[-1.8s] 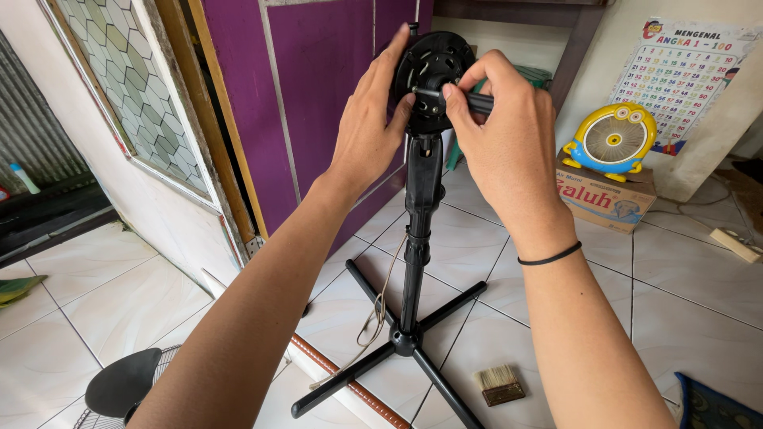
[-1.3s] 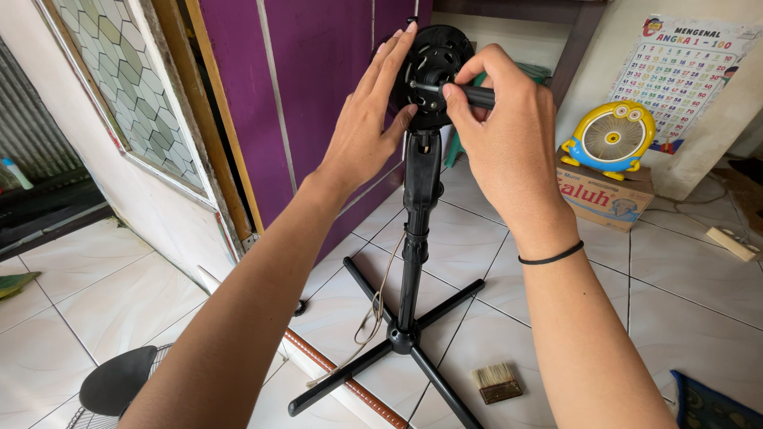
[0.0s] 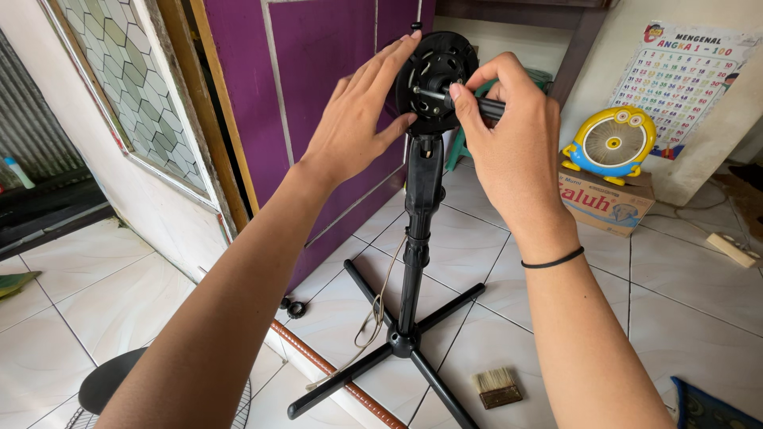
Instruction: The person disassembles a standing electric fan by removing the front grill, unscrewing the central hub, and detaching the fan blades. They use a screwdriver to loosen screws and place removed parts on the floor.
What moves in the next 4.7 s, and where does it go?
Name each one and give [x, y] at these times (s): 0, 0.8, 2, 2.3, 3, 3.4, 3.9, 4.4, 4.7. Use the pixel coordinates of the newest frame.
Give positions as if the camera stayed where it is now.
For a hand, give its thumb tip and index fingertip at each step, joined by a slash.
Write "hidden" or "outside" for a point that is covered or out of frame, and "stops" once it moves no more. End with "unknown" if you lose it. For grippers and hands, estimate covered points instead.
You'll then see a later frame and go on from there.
left hand: [414, 124]/[412, 37] [413, 124]/[411, 39] [398, 121]/[420, 85] [398, 120]/[416, 88] [400, 121]/[418, 84] [400, 122]/[420, 84] [401, 98]/[427, 76] stops

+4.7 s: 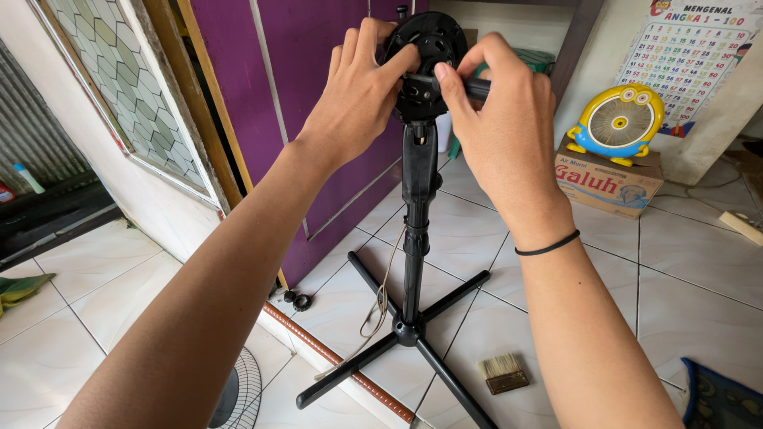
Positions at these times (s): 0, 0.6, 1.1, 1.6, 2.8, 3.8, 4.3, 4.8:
black-handled screwdriver: [460, 86] [459, 87] [458, 91] [452, 102] [433, 105] [428, 94] stops
left hand: [388, 82]/[411, 64] [384, 83]/[408, 65] [386, 81]/[406, 65] [387, 82]/[405, 67] [383, 84]/[405, 68] [382, 88]/[402, 32] [386, 85]/[413, 50] [385, 86]/[410, 54]
right hand: [438, 70]/[464, 75] [437, 75]/[457, 81] [437, 77]/[456, 84] [435, 94]/[449, 88] [422, 116]/[420, 81] [426, 102]/[417, 74] [431, 106]/[422, 68] [433, 98]/[416, 73]

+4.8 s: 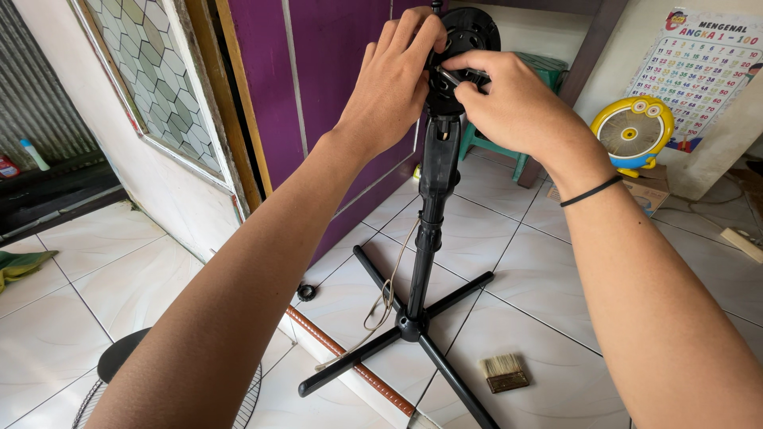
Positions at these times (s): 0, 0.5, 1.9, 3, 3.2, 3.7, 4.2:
black-handled screwdriver: [463, 86] [463, 84] [470, 91] [403, 215] [385, 215] [312, 245] [284, 276]
small metal screw: [438, 69] [438, 68] [441, 71] [369, 186] [343, 196] [288, 244] [267, 281]
left hand: [413, 77]/[442, 45] [412, 78]/[441, 44] [416, 76]/[441, 31] [363, 185]/[362, 186] [339, 195]/[338, 198] [286, 247]/[288, 245] [265, 285]/[265, 281]
right hand: [463, 90]/[446, 65] [467, 86]/[445, 64] [473, 98]/[451, 74] [398, 215]/[378, 189] [377, 216]/[367, 213] [289, 252]/[294, 247] [267, 285]/[270, 280]

